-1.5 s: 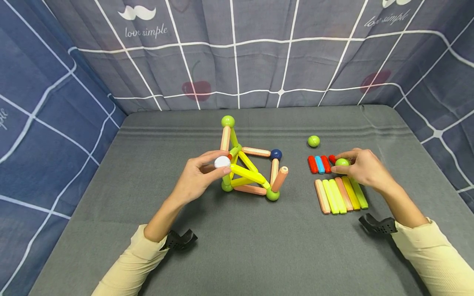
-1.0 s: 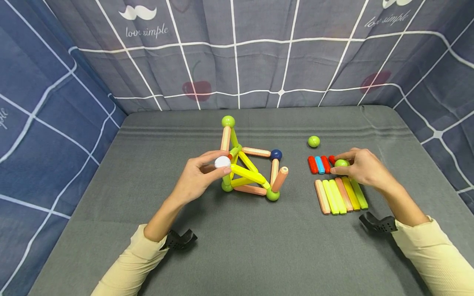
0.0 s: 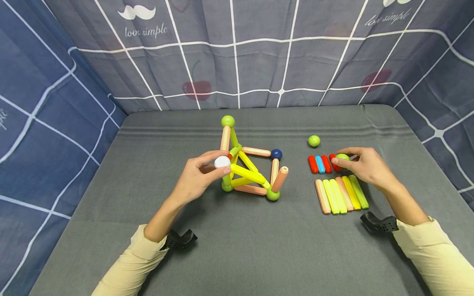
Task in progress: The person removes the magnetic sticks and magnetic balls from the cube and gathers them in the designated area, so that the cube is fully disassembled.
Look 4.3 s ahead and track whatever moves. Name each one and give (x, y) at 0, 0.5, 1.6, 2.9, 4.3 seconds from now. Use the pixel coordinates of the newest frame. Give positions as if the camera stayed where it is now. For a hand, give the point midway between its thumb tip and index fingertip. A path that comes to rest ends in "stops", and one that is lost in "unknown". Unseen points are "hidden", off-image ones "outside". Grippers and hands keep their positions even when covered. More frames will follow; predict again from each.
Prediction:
green magnetic ball: (342, 159) (336, 144) (326, 141) stops
long peach magnetic stick: (280, 179) (280, 179) (280, 179) (280, 179) (292, 176)
right hand: (336, 158) (333, 141) (325, 140) (277, 189) (288, 186)

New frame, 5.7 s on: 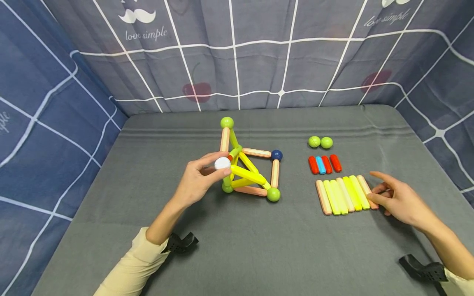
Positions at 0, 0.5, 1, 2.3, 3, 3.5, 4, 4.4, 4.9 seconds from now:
long yellow magnetic stick: (248, 175) (248, 175) (248, 175) (249, 172) (249, 166) (259, 166) (272, 165) (287, 170) (304, 181)
right hand: (371, 185) (368, 187) (361, 179) (253, 179) (256, 173) (264, 173) (272, 170) (287, 170) (300, 178)

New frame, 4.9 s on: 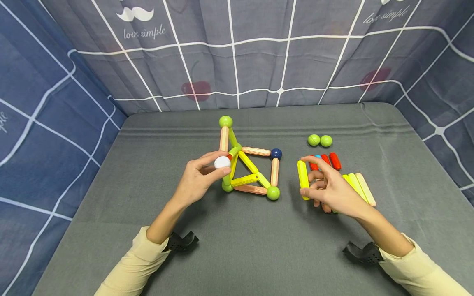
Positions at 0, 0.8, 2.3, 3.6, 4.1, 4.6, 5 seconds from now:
long yellow magnetic stick: (304, 179) (363, 180) (373, 189) stops
long yellow magnetic stick: (244, 180) (244, 180) (244, 180) (245, 180) (246, 181) (249, 182) (272, 175)
right hand: (300, 177) (361, 174) (373, 175) (254, 180) (254, 185) (259, 187) (281, 175)

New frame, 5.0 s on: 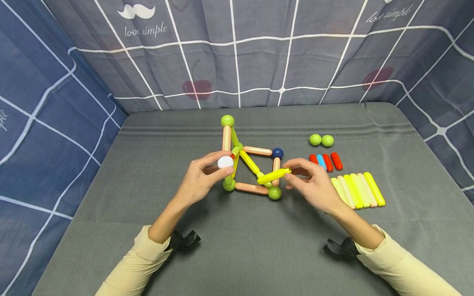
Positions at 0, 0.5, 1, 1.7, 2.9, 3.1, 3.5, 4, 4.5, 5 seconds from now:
long yellow magnetic stick: (274, 175) (334, 173) (375, 177) (385, 186) stops
white magnetic ball: (225, 163) (225, 163) (226, 162) (226, 162) (226, 162) (227, 162) (227, 162) (230, 173) (231, 181) (234, 180)
left hand: (230, 163) (230, 164) (230, 163) (230, 164) (231, 164) (231, 163) (228, 157) (234, 166) (219, 149) (214, 137)
right hand: (283, 174) (341, 164) (381, 166) (385, 172) (319, 185) (293, 191) (274, 195) (273, 197) (275, 196) (276, 194)

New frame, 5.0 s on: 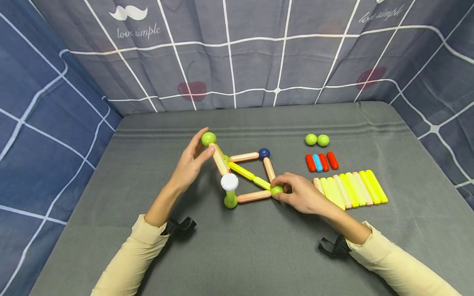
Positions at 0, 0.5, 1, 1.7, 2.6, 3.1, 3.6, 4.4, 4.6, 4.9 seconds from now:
magnetic stick-and-ball cube frame: (243, 173) (246, 173) (239, 176) (245, 181) (247, 183) stops
white magnetic ball: (230, 182) (252, 178) (263, 176) (275, 180) (281, 182) (283, 182) (285, 182) (288, 186) stops
short red magnetic stick: hidden (240, 175) (247, 180) (256, 187) (265, 186) (265, 187) (267, 188) (269, 190) (271, 196) (271, 192)
left hand: (209, 138) (211, 144) (208, 160) (213, 177) (215, 181) stops
right hand: (272, 195) (278, 175) (268, 159) (265, 184) (272, 185) (274, 184) (273, 185) (276, 192) stops

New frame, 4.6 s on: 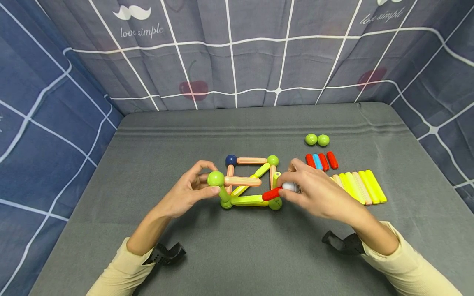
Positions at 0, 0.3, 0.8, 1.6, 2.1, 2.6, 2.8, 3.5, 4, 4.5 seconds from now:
white magnetic ball: (290, 187) (291, 185) (292, 190) (296, 191) (284, 190) (286, 195) (286, 194) (307, 175) (353, 149) (353, 156)
short red magnetic stick: (272, 194) (271, 190) (274, 189) (274, 194) (266, 193) (267, 196) (266, 199) (285, 172) (338, 147) (342, 153)
left hand: (216, 183) (215, 183) (216, 184) (215, 181) (208, 172) stops
right hand: (277, 193) (280, 190) (282, 191) (283, 196) (275, 195) (278, 201) (279, 200) (301, 177) (345, 150) (345, 157)

